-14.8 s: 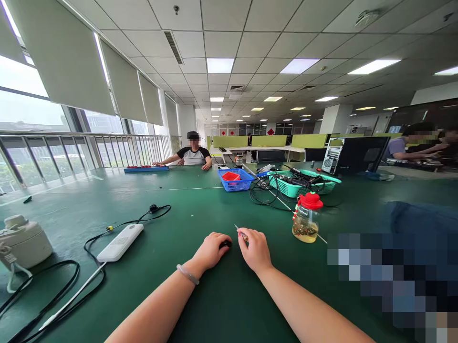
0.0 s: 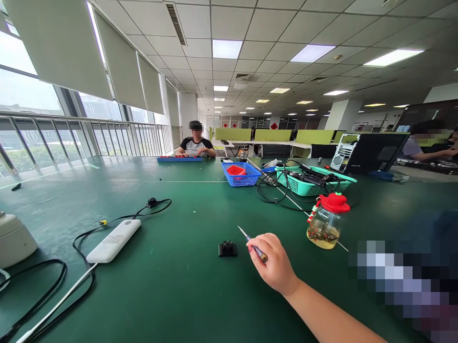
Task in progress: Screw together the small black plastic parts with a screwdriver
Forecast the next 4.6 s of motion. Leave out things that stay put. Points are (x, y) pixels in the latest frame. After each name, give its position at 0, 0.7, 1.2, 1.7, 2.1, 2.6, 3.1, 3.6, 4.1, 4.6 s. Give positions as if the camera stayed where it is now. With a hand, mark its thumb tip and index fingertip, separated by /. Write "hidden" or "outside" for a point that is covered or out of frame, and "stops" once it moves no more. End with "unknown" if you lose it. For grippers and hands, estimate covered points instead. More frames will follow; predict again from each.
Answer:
small screwdriver: (253, 246) (252, 245) (254, 238) (247, 268) (245, 269) (247, 263) (248, 249) (249, 250) (249, 254) (248, 260)
right hand: (254, 247)/(248, 248) (255, 251)/(248, 251) (254, 244)/(247, 240) (243, 268)/(242, 271) (244, 272)/(241, 273) (246, 264)/(241, 267) (248, 247)/(244, 251) (249, 249)/(245, 253) (251, 254)/(245, 256) (248, 264)/(244, 267)

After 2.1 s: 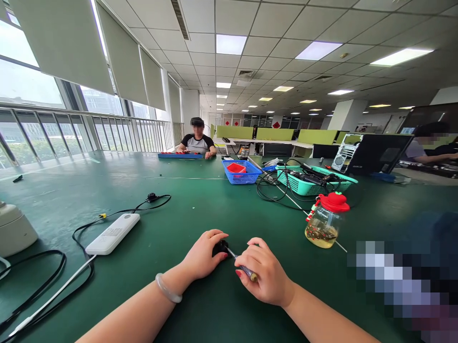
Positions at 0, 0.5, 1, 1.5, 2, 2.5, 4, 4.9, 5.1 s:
small screwdriver: (242, 264) (243, 258) (246, 244) (247, 246) (246, 249) (245, 255) (236, 272) (235, 272) (232, 276)
right hand: (240, 267)/(237, 267) (243, 259)/(238, 262) (246, 243)/(241, 247) (246, 245)/(242, 249) (248, 249)/(242, 251) (245, 259)/(240, 262) (230, 274)/(229, 279) (232, 275)/(231, 279) (229, 280)/(230, 284)

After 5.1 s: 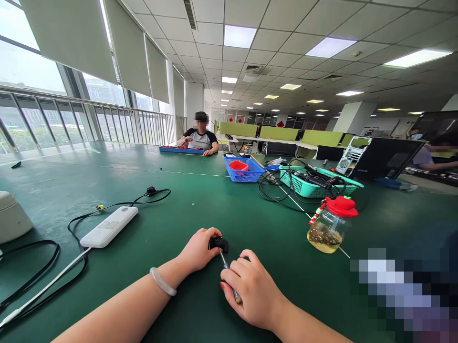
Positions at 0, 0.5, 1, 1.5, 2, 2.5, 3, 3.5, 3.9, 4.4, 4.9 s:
small screwdriver: (230, 277) (231, 269) (242, 254) (251, 240) (246, 242) (245, 253) (243, 259) (245, 250) (242, 249) (248, 239) (244, 242)
left hand: (219, 249)/(221, 238) (219, 249)/(222, 236) (220, 249)/(223, 236) (220, 251)/(224, 237) (221, 254)/(225, 239) (222, 255)/(225, 238) (226, 260)/(228, 240) (225, 255)/(228, 238) (215, 238)/(223, 229) (204, 239)/(210, 232) (222, 246)/(226, 237)
right hand: (227, 281)/(227, 285) (230, 275)/(231, 283) (237, 255)/(235, 260) (258, 234)/(247, 238) (250, 237)/(242, 240) (245, 251)/(237, 255) (243, 259)/(233, 261) (246, 250)/(236, 249) (241, 253)/(231, 245) (246, 241)/(241, 231) (241, 245)/(236, 234)

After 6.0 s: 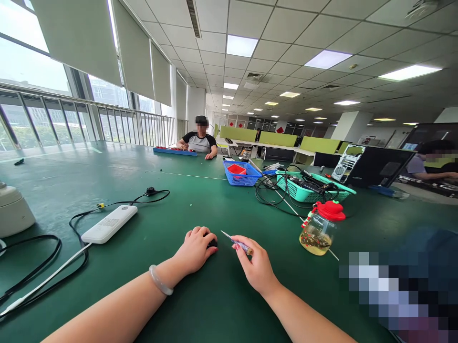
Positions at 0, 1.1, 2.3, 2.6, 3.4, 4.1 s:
black plastic housing: (213, 244) (109, 275) (81, 283) (81, 283) (87, 284) (88, 281)
left hand: (216, 247)/(217, 242) (110, 277)/(118, 267) (59, 267)/(69, 258) (66, 272)/(79, 262) (79, 280)/(93, 270) (78, 282)/(96, 269)

